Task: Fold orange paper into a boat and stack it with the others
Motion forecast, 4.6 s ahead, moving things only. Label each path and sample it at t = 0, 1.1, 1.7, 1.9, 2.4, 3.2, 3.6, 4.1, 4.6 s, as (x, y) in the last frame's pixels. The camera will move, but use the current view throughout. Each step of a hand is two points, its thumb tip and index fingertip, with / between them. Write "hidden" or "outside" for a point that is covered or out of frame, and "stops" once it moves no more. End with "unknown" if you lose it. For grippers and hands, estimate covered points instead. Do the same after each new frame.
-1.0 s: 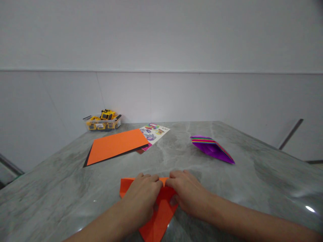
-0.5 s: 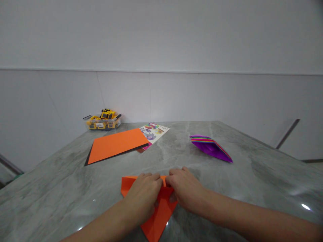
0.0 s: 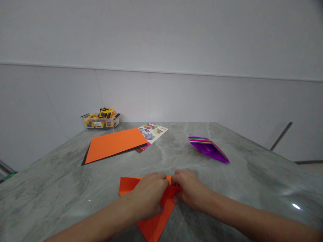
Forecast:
folded orange paper: (154, 204) (155, 202) (175, 204) (175, 206) (174, 207) (171, 198) (172, 198) (174, 208) (166, 196)
left hand: (162, 204)/(167, 196) (157, 199)/(163, 192) (157, 208)/(156, 190) (156, 201)/(162, 194) (156, 198)/(159, 199) outside/(159, 195) outside/(154, 199) (160, 192)/(160, 195) (154, 179)/(158, 182)
right hand: (173, 196)/(172, 191) (179, 186)/(175, 189) (168, 196)/(168, 189) (170, 191)/(170, 193) (172, 191)/(164, 198) outside/(152, 193) (165, 240)/(160, 196) (172, 205)/(166, 186) (167, 179)/(168, 185)

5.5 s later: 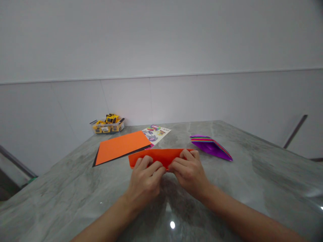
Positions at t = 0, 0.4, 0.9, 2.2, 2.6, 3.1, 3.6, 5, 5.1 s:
folded orange paper: (163, 158) (162, 158) (161, 156) (154, 153) (163, 155) (173, 152) (177, 151) (182, 150) (183, 150)
left hand: (161, 169)/(165, 173) (156, 173)/(163, 176) (157, 168)/(158, 176) (157, 164)/(160, 169) (153, 159)/(152, 167) (150, 156)/(152, 158) (161, 164)/(160, 166) (159, 164)/(163, 169) (159, 164)/(163, 170)
right hand: (169, 166)/(172, 172) (169, 169)/(166, 174) (169, 167)/(167, 175) (171, 164)/(162, 164) (178, 158)/(175, 162) (175, 158)/(172, 164) (168, 163)/(164, 169) (166, 165)/(164, 169) (166, 164)/(164, 171)

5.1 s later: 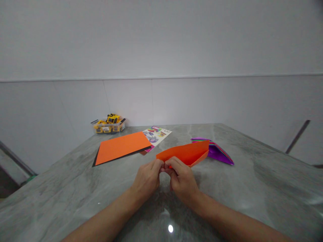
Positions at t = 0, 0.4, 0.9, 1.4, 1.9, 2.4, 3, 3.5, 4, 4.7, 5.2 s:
folded orange paper: (184, 153) (184, 153) (182, 154) (179, 154) (175, 156) (171, 158) (166, 157) (162, 156) (160, 156) (155, 155) (153, 155)
left hand: (160, 166)/(164, 172) (161, 167)/(164, 169) (158, 165)/(161, 170) (163, 167)/(166, 168) (163, 166)/(166, 168) (158, 163)/(160, 168) (160, 167)/(167, 160) (162, 169)/(167, 174) (162, 171)/(168, 174) (161, 170)/(166, 171) (160, 168)/(163, 170)
right hand: (166, 166)/(165, 173) (168, 166)/(167, 170) (169, 165)/(168, 170) (170, 165)/(168, 169) (172, 165)/(169, 170) (171, 164)/(168, 169) (168, 162)/(167, 165) (168, 165)/(167, 170) (169, 166)/(169, 172) (168, 165)/(166, 170) (168, 165)/(167, 168)

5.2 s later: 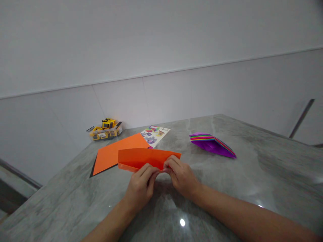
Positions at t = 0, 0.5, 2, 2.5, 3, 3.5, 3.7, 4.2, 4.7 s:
folded orange paper: (149, 159) (147, 159) (144, 158) (145, 168) (152, 176) (149, 161) (151, 178) (159, 163) (159, 197)
left hand: (157, 172)/(160, 174) (154, 171)/(158, 174) (151, 172)/(157, 176) (142, 172)/(146, 174) unknown
right hand: (166, 167)/(164, 171) (170, 166)/(166, 169) (175, 171)/(170, 171) (182, 158)/(180, 149) (172, 161)/(171, 157) (179, 162)/(176, 163) (177, 180)/(167, 188) (173, 161)/(171, 154) (172, 181)/(160, 175)

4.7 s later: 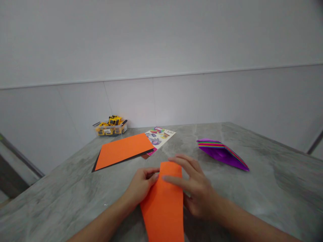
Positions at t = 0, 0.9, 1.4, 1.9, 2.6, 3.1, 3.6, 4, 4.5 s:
folded orange paper: (164, 204) (165, 181) (166, 177) (164, 190) (166, 189) (168, 190) (163, 192) (163, 193) (162, 195)
left hand: (163, 176)/(166, 172) (166, 203)/(174, 179) (162, 193)/(174, 183) (156, 200)/(165, 201) (170, 180)/(169, 187) (173, 180)/(175, 182) (164, 172)/(169, 174) (164, 174)/(168, 183) (165, 174)/(170, 188)
right hand: (179, 188)/(167, 179) (181, 198)/(166, 182) (183, 189)/(170, 180) (183, 177)/(183, 181) (174, 181)/(168, 170) (166, 213)/(156, 187) (166, 220)/(154, 188) (170, 220)/(159, 196) (165, 204)/(161, 202)

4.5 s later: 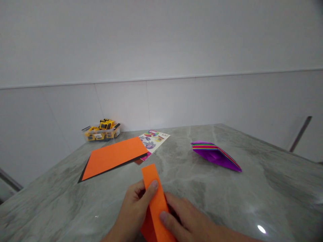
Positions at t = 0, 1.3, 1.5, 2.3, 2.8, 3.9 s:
folded orange paper: (155, 205) (166, 217) stops
left hand: (159, 181)/(164, 196) (184, 214)/outside (182, 213)/outside (175, 206)/(177, 229) (173, 203)/(186, 239) (173, 199)/(187, 241)
right hand: (159, 215)/(155, 213) (170, 190)/(179, 221) (172, 186)/(182, 222) (168, 199)/(182, 220) (168, 201)/(178, 226) (168, 199)/(183, 234)

